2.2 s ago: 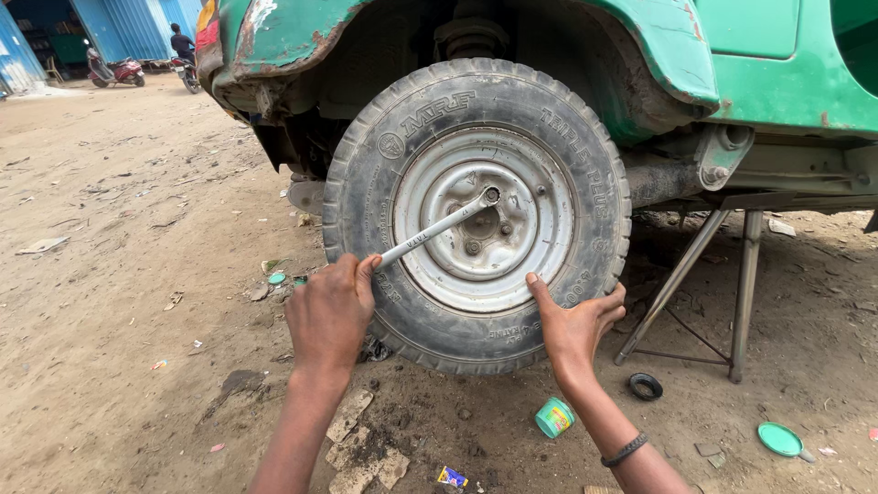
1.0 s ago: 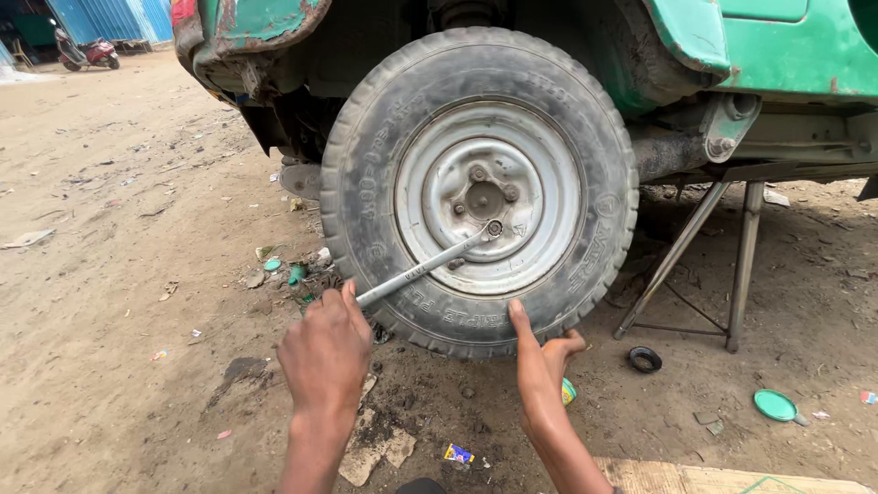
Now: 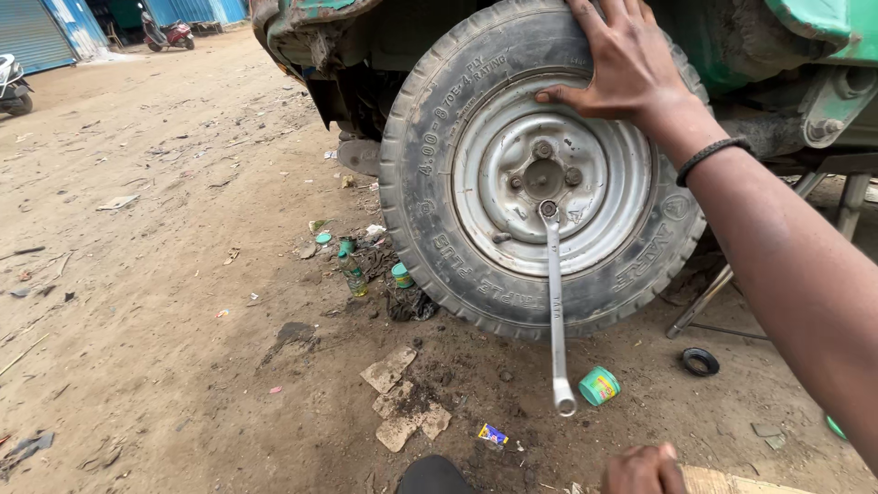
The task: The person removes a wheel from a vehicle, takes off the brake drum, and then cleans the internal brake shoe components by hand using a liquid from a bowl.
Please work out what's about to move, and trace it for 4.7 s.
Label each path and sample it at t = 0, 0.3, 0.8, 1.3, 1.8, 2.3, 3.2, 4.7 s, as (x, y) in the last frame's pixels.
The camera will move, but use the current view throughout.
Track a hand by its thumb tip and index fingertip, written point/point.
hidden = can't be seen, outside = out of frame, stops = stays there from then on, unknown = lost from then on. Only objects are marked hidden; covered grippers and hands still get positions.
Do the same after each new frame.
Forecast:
silver TATA ring spanner: (557, 309) (557, 309) (466, 239) (486, 195) (501, 263) (441, 229) (507, 219) (634, 244)
lug nut: (549, 210) (549, 210) (531, 183) (569, 153) (574, 206) (540, 218) (556, 145) (557, 198)
left hand: (629, 412)/(633, 431) (399, 299)/(365, 287) (419, 269)/(415, 290) (455, 203)/(426, 216) (464, 300)/(450, 305) (357, 242)/(357, 245) (475, 260)/(476, 287) (713, 262)/(707, 233)
right hand: (543, 101)/outside (607, 173)/(708, 129) (622, 179)/(728, 136) (585, 115)/(659, 15) (621, 173)/(716, 141) (622, 135)/(712, 71) (570, 254)/(570, 259) (721, 240)/(722, 256)

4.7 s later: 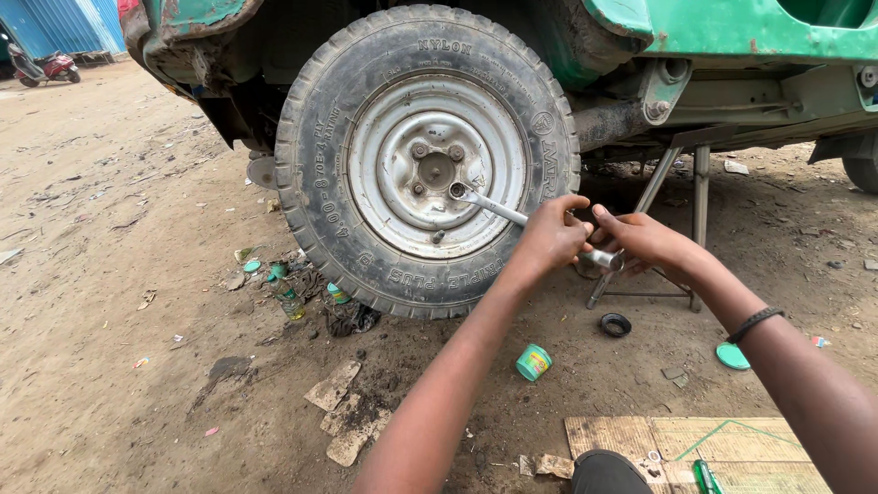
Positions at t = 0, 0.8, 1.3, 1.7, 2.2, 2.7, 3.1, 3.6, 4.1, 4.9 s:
silver TATA ring spanner: (528, 222) outside outside outside outside outside outside outside outside (365, 411)
lug nut: (457, 191) hidden hidden (465, 195) (466, 201) (467, 193) (603, 344) hidden hidden hidden
left hand: (590, 227)/(585, 204) (480, 208)/(457, 207) unknown
right hand: (599, 209)/(605, 224) (539, 243)/(541, 266) (501, 198)/(503, 208) (468, 202)/(468, 185) (459, 209)/(456, 193) (463, 209)/(457, 191) (619, 327)/(607, 329) outside outside (619, 457)/(603, 446)

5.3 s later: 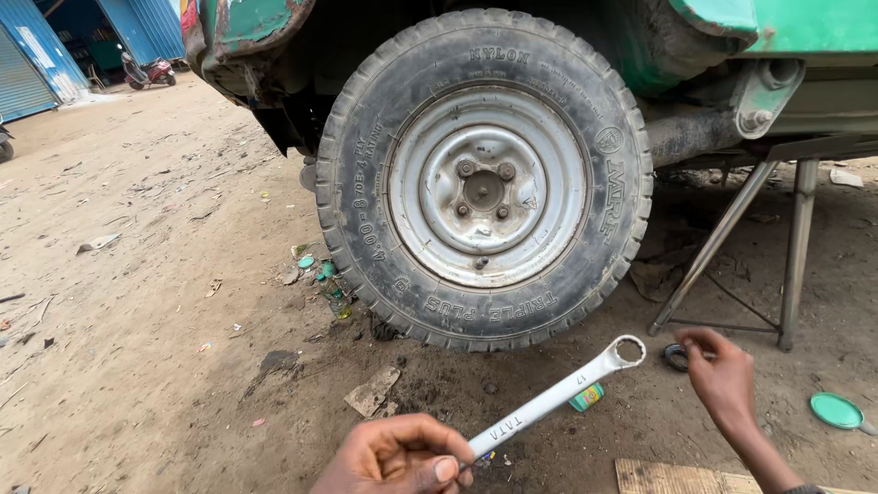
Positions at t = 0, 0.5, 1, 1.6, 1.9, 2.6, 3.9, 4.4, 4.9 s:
silver TATA ring spanner: (528, 412) (465, 327) (360, 166) (371, 180) (366, 171) (374, 184) (610, 182) (624, 72) outside
lug nut: (465, 169) (465, 169) (465, 169) (465, 169) (465, 169) (461, 166) (480, 169) (484, 161) (480, 154)
left hand: (449, 457)/(460, 452) (440, 365)/(442, 354) (329, 183)/(330, 187) (330, 192)/(316, 204) (336, 185)/(318, 202) (349, 210)/(307, 241) (648, 280)/(664, 253) (575, 40)/(633, 8) (502, 15)/outside
right hand: (690, 345)/(681, 337) (575, 154)/(570, 139) (469, 152)/(467, 139) (468, 165)/(472, 155) (464, 157)/(475, 148) (624, 66)/(611, 94) (649, 225)/(627, 236) (654, 191)/(640, 196) (506, 54)/(542, 6)

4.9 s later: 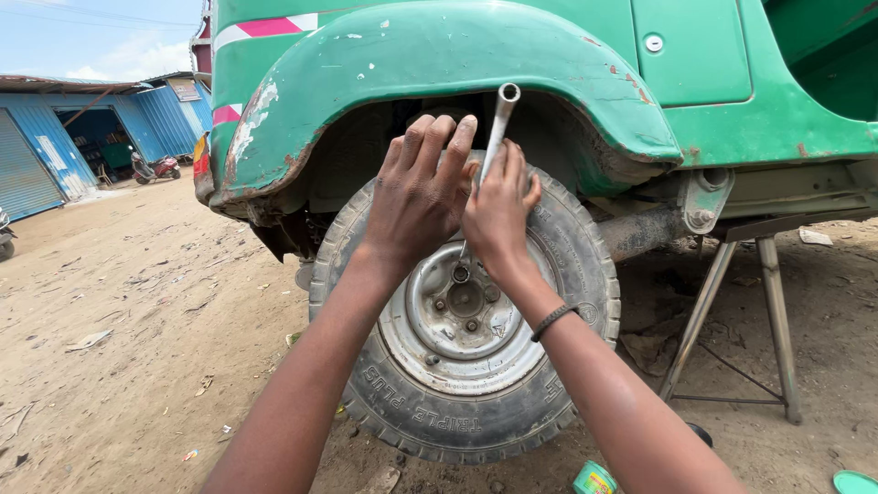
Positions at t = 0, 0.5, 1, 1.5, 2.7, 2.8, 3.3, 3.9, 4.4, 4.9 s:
wheel with silver rim: (464, 301) (464, 300) (473, 295) (469, 298) (465, 296) (465, 296) (465, 296) (455, 300) (448, 290) (456, 290)
silver TATA ring spanner: (486, 172) (415, 182) (369, 335) (531, 339) (377, 260) (376, 257) (409, 224) (413, 245) (420, 370) (541, 378)
left hand: (470, 175)/(478, 128) (459, 248)/(471, 210) (450, 303)/(435, 303) (504, 289)/(503, 315) (475, 289)/(468, 278) (475, 291)/(468, 281) (469, 275)/(454, 247) (367, 194)/(354, 206) (366, 420)/(365, 432) outside/(586, 444)
right hand: (477, 186)/(504, 149) (485, 272)/(473, 232) (494, 267)/(490, 247) (506, 259)/(500, 253) (496, 292)/(491, 271) (495, 301)/(492, 281) (501, 303)/(491, 279) (515, 261)/(555, 211) (512, 270)/(584, 228) (599, 373)/(611, 366)

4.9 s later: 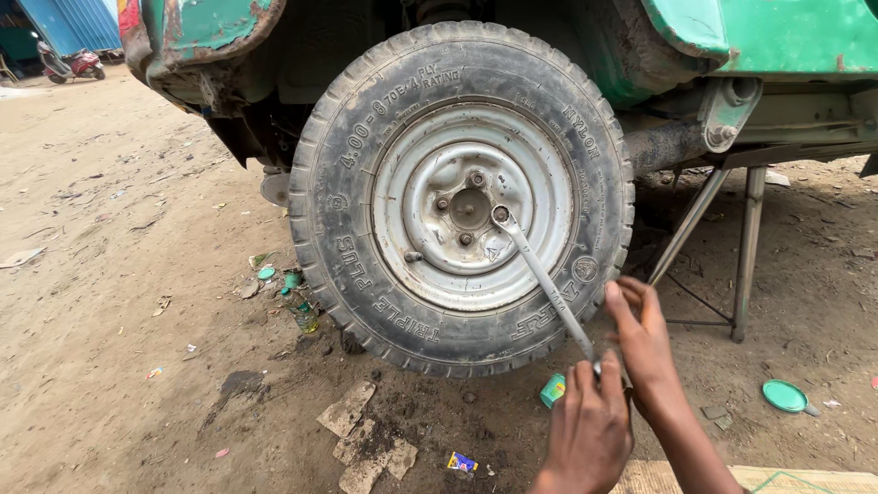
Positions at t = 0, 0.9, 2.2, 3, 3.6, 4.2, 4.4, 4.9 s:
silver TATA ring spanner: (553, 294) (435, 148) (506, 308) (704, 309) outside hidden hidden hidden
lug nut: (476, 180) (476, 180) (476, 180) (479, 187) (490, 204) (488, 192) (478, 190) (479, 183)
left hand: (615, 400)/(596, 355) (269, 212)/(258, 193) (276, 208)/(297, 229) (491, 193)/(471, 181) (495, 204)/(484, 201) (483, 193)/(475, 172) (470, 197)/(475, 178) (481, 191)/(467, 179)
right hand: (615, 289)/(621, 284) (333, 82)/(342, 96) (523, 413)/(503, 403) (764, 340)/(778, 326) outside (496, 227)/(509, 207) (500, 228)/(493, 216) (504, 236)/(490, 226)

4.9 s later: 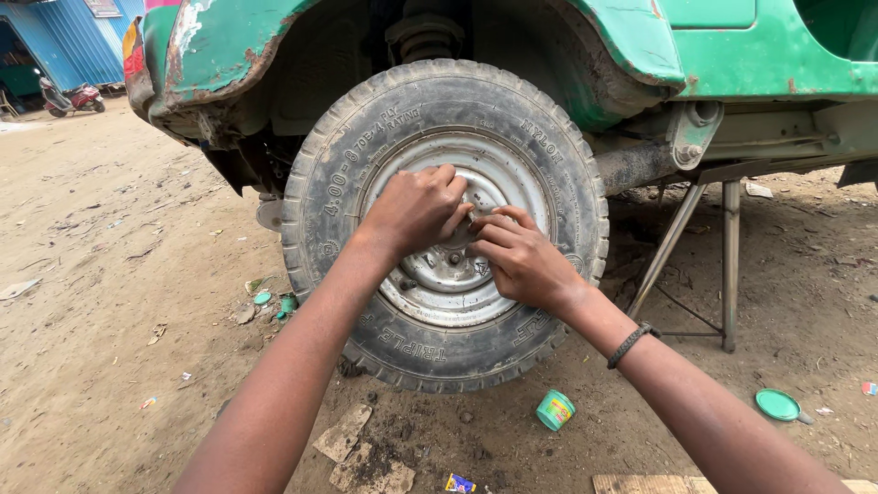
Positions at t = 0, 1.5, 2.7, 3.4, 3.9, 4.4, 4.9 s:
wheel with silver rim: (447, 225) (447, 225) (447, 225) (447, 225) (447, 225) (447, 225) (437, 198)
lug nut: (464, 202) (473, 202) (431, 276) hidden hidden hidden hidden
left hand: (465, 210)/(452, 199) (459, 219)/(457, 213) (430, 266)/(437, 261) (651, 479)/(650, 487) (623, 483)/(616, 447) (231, 244)/(247, 241) (289, 173)/(306, 190)
right hand: (488, 252)/(474, 243) (483, 249)/(476, 229) (478, 226)/(483, 208) (658, 475)/(651, 467) outside (698, 312)/(651, 319) (584, 167)/(543, 190)

